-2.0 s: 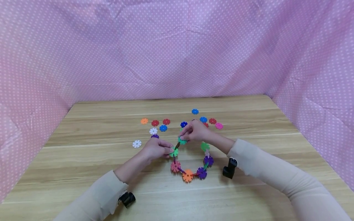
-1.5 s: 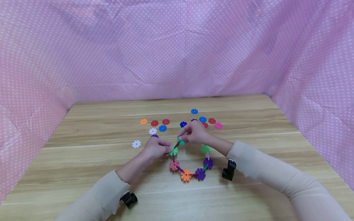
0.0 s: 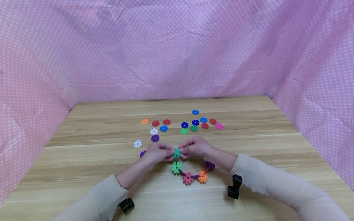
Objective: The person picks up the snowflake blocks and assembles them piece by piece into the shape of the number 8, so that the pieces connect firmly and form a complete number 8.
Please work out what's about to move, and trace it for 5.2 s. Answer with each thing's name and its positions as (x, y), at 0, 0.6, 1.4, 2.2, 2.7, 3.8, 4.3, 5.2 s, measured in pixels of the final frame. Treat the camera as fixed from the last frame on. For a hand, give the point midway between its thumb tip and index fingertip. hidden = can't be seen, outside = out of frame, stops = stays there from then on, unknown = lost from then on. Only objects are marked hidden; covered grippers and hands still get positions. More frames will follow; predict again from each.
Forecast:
light green snowflake block: (184, 131) (184, 131) (183, 132) (184, 136) (183, 141) (180, 147) (180, 147) (179, 151)
right hand: (178, 152) (178, 148) (182, 130) (183, 138) (181, 140) (180, 147) stops

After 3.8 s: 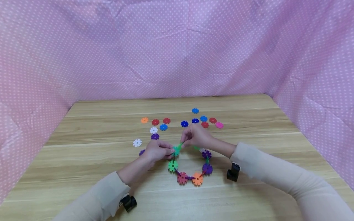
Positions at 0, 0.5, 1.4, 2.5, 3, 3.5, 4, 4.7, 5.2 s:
red snowflake block: (205, 125) (205, 125) (205, 125) (205, 124) (205, 128) (205, 132) (196, 133) (186, 143) (185, 146)
right hand: (180, 146) (180, 147) (179, 149) (204, 125) (204, 130) (204, 133) (194, 133) (184, 142) (181, 144)

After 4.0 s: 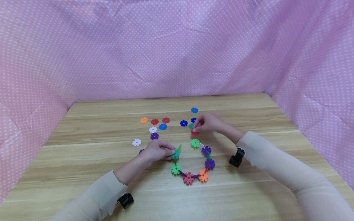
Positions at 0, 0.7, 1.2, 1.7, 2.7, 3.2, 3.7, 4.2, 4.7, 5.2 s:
teal snowflake block: (175, 154) (175, 154) (175, 155) (177, 153) (178, 161) stops
red snowflake block: (195, 133) (185, 143) (184, 145) (184, 142) (184, 148) stops
pink snowflake block: (218, 124) (218, 124) (218, 124) (218, 124) (218, 124) (218, 123) (218, 123) (209, 123) (191, 135) (186, 142)
left hand: (173, 153) (173, 153) (173, 153) (175, 152) (178, 148) stops
right hand: (193, 132) (183, 141) (181, 143) (180, 140) (184, 146) (201, 119) (218, 123) (209, 124) (191, 136) (187, 142)

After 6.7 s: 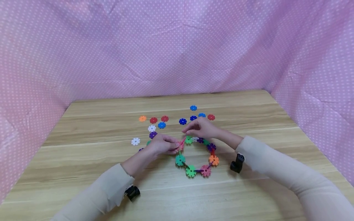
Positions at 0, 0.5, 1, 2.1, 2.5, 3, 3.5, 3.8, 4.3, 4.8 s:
multicolored snowflake block assembly: (197, 157) (195, 159) (194, 157) (192, 158) (191, 163) (182, 160) (161, 136) (162, 131) (161, 138) (151, 134)
teal snowflake block: (180, 160) (178, 161) (176, 162) (174, 159) (172, 162) (165, 150) (164, 117) (166, 115) (164, 120) (154, 115)
light green snowflake block: (180, 153) (178, 154) (177, 154) (176, 152) (174, 154) (169, 144) (170, 119) (172, 118) (169, 123) (160, 118)
red snowflake block: (180, 147) (179, 148) (179, 148) (179, 146) (178, 148) (175, 141) (175, 123) (176, 123) (175, 127) (165, 121)
pink snowflake block: (182, 142) (181, 142) (181, 143) (182, 143) (183, 145) (182, 141) (178, 128) (178, 128) (176, 133) (167, 127)
left hand: (177, 146) (176, 147) (176, 147) (177, 146) (177, 149) (169, 134) (169, 128) (175, 135) (175, 140) (165, 135)
right hand: (184, 134) (187, 139) (188, 136) (188, 137) (187, 143) (186, 142) (181, 133) (179, 136) (178, 140) (175, 136)

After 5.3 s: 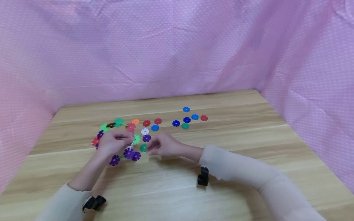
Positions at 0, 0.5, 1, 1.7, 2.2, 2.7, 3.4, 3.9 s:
multicolored snowflake block assembly: (116, 141) (111, 140) (123, 145) (131, 148) (133, 148) (136, 149) (135, 145) (130, 147)
teal snowflake block: (119, 123) (114, 121) (128, 126) (136, 130) (139, 129) (144, 130) (142, 127) (136, 128)
red snowflake block: (131, 128) (126, 126) (138, 132) (146, 137) (149, 136) (153, 139) (151, 134) (146, 135)
pink snowflake block: (133, 133) (129, 132) (137, 136) (148, 141) (150, 143) (152, 145) (151, 140) (147, 141)
purple snowflake block: (136, 156) (136, 156) (163, 151) (159, 144) (155, 143) (155, 146) (155, 141) (152, 142)
teal snowflake block: (144, 148) (157, 146) (169, 145) (168, 144) stops
left hand: (131, 139) (126, 139) (137, 146) (144, 150) (146, 151) (148, 153) (147, 148) (144, 149)
right hand: (145, 154) (137, 162) (161, 153) (157, 146) (154, 143) (153, 147) (155, 139) (164, 144)

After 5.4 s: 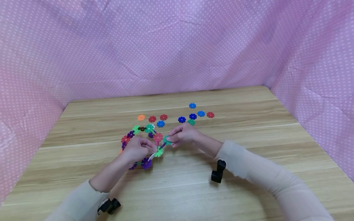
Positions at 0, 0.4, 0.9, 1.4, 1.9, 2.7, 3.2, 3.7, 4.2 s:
multicolored snowflake block assembly: (141, 146) (142, 145) (148, 158) (149, 161) (149, 162) (142, 165) (133, 168) stops
teal snowflake block: (149, 128) (148, 128) (144, 139) (143, 142) (142, 145) (135, 148) (124, 151) (127, 150) (127, 150)
red snowflake block: (158, 138) (158, 134) (157, 141) (158, 143) (155, 142) (149, 145) (139, 147) stops
purple snowflake block: (163, 146) (164, 142) (166, 144) (167, 145) (164, 143) (158, 146) (148, 148) stops
teal snowflake block: (168, 141) (167, 137) (166, 138) (166, 139) (163, 137) (158, 139) (148, 141) stops
left hand: (153, 152) (155, 148) (161, 153) (155, 149) (154, 133) (153, 140) (143, 142) (145, 143) (146, 143)
right hand: (165, 141) (165, 136) (165, 137) (165, 137) (163, 135) (159, 135) (150, 135) (151, 137) (154, 137)

